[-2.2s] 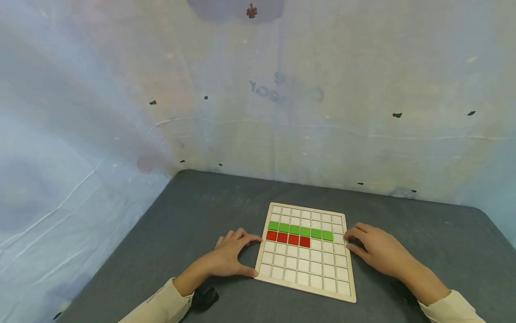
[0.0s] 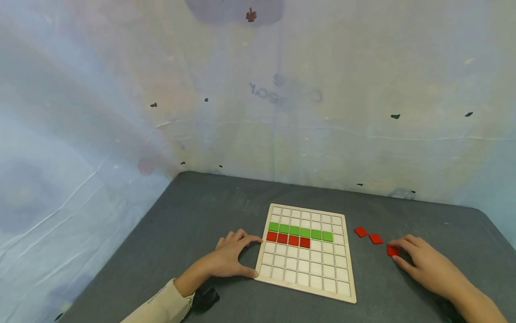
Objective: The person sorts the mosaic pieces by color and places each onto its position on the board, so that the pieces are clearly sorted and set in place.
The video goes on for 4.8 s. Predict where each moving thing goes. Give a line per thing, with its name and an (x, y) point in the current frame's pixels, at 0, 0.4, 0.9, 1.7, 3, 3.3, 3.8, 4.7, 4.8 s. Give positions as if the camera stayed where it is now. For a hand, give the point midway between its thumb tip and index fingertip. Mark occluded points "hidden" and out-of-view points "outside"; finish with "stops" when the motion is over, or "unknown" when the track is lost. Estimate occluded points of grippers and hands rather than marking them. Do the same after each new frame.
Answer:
red square mosaic tile: (393, 250) (391, 255) (392, 256) (392, 258) (368, 252) (362, 250) (352, 247) (337, 245) (334, 245)
right hand: (387, 257) (387, 261) (387, 262) (387, 263) (363, 255) (357, 253) (348, 249) (332, 247) (330, 247)

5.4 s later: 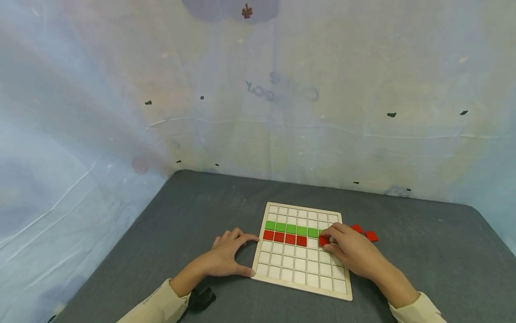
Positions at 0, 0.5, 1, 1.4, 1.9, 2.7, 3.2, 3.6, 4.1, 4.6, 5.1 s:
red square mosaic tile: (324, 241) (316, 240) stops
right hand: (319, 244) (310, 244) (308, 246) (308, 246) (308, 246) (311, 247) (341, 243) (360, 239) (364, 240) (368, 242) (369, 243)

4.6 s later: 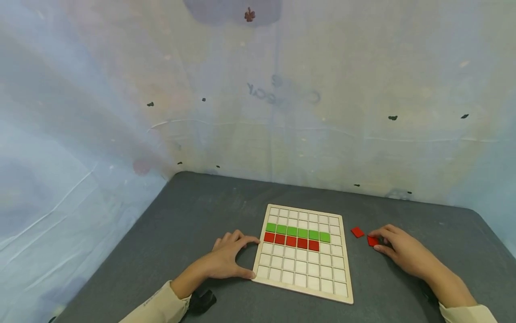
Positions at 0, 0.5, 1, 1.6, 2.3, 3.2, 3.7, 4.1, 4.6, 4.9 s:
red square mosaic tile: (373, 241) (374, 242) (375, 241) (376, 238) (380, 236) (365, 236) (357, 236) (348, 239) (338, 241) (336, 242)
right hand: (369, 245) (370, 246) (371, 244) (372, 240) (376, 237) (361, 238) (354, 239) (343, 241) (333, 244) (331, 247)

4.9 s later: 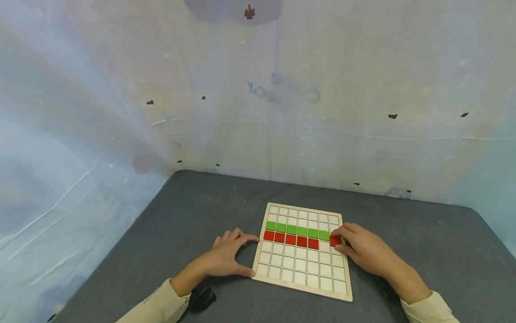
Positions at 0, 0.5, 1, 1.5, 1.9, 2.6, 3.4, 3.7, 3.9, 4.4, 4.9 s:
red square mosaic tile: (335, 240) (330, 242) (325, 243) stops
right hand: (331, 245) (326, 246) (320, 248) (321, 248) (320, 248) (320, 249) (320, 250) (327, 245) (338, 239) (352, 231) (353, 233)

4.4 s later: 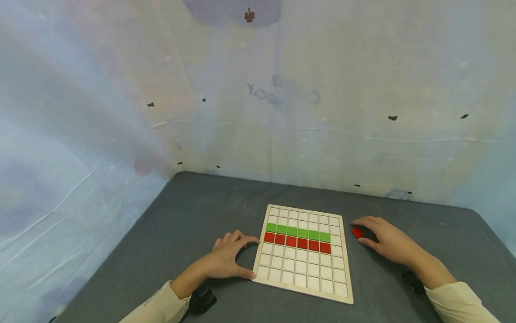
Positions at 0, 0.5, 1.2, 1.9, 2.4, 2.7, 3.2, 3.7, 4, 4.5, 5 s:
red square mosaic tile: (357, 233) (356, 233) (358, 233) (357, 238) (354, 240) (360, 240) (358, 243) (352, 241) (345, 244) (339, 247) (337, 249)
right hand: (352, 232) (353, 235) (354, 236) (353, 240) (349, 243) (357, 243) (354, 246) (347, 244) (341, 246) (334, 249) (332, 252)

